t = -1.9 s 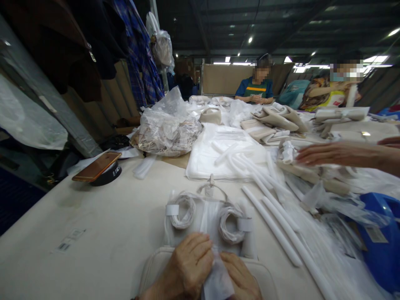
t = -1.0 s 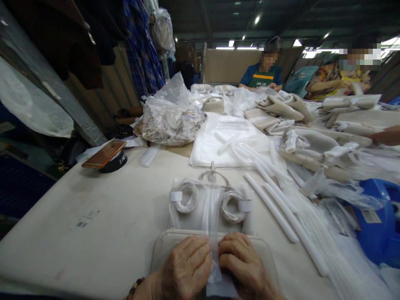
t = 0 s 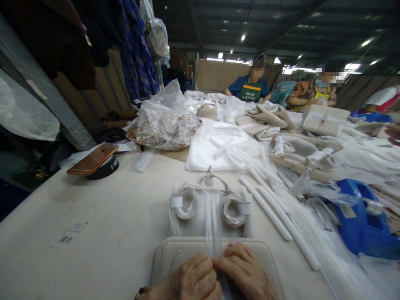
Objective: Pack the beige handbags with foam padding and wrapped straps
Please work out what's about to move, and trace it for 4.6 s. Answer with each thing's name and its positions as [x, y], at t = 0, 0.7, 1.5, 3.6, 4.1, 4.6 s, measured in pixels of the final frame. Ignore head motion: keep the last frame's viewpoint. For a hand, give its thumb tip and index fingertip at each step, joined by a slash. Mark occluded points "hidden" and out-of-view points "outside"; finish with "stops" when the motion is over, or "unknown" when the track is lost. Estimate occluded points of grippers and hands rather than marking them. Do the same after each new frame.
translucent white wrapping strip: [214, 250] [215, 252] [215, 262] [234, 271] [235, 275] [232, 266]
left hand: [216, 291]/[218, 288] [210, 281]/[220, 264] outside/[218, 292] outside/[237, 280] outside/[234, 276] outside/[237, 277]
right hand: [229, 286]/[212, 262] [222, 292]/[217, 282] outside unknown

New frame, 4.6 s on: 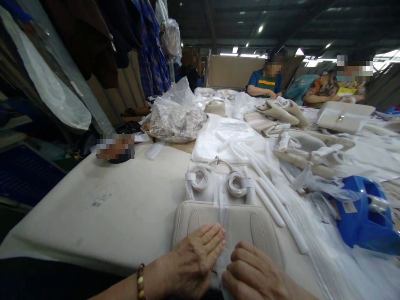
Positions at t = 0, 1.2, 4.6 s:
translucent white wrapping strip: [224, 237] [225, 220] [224, 213]

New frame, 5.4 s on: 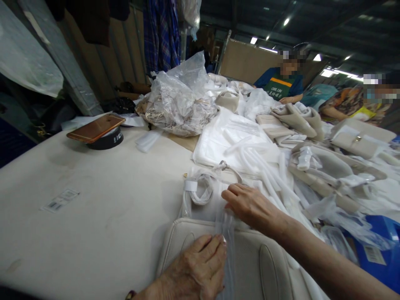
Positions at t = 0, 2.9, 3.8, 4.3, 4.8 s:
translucent white wrapping strip: [227, 238] [227, 247] [227, 240] [224, 231] [229, 236]
left hand: [227, 278]/[225, 259] [229, 286]/[229, 261] [225, 281]/[223, 265] [224, 281]/[223, 270] [198, 249]/[201, 231]
right hand: [228, 208]/[228, 209] [264, 284]/outside [222, 219]/[220, 204] [224, 279]/[212, 261] unknown

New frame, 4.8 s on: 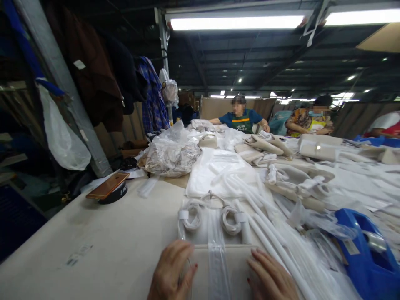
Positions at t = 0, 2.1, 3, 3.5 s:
left hand: [190, 262]/[193, 249] [190, 219]/[189, 217] [241, 215]/[233, 218] [233, 212]/[235, 217]

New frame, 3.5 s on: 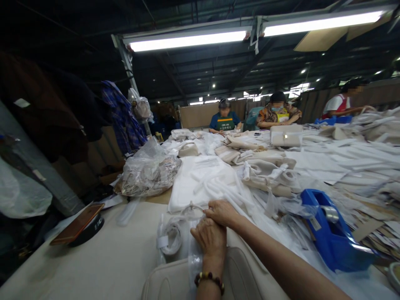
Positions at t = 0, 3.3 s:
right hand: [205, 211]/[210, 213] [336, 207]/[338, 204]

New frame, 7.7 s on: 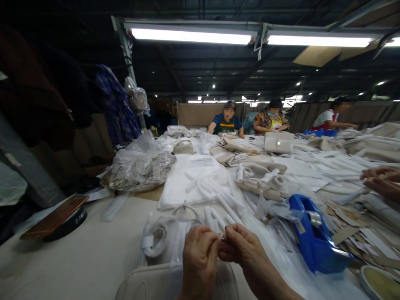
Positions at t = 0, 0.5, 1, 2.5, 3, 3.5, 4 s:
thin white string with tag: [222, 238] [210, 227] [217, 230] [219, 210] [187, 203] [194, 210] [194, 212]
left hand: [214, 237]/[220, 242] [213, 220]/[212, 225] [217, 215]/[214, 221] [220, 211]/[218, 217] [180, 206]/[180, 209] [196, 204]/[197, 206] [195, 206]/[196, 208]
right hand: [226, 226]/[228, 239] [212, 244]/[208, 242] [226, 249]/[219, 238] [219, 225]/[215, 206] [195, 201]/[197, 205] [191, 206]/[195, 207] [189, 210]/[192, 212]

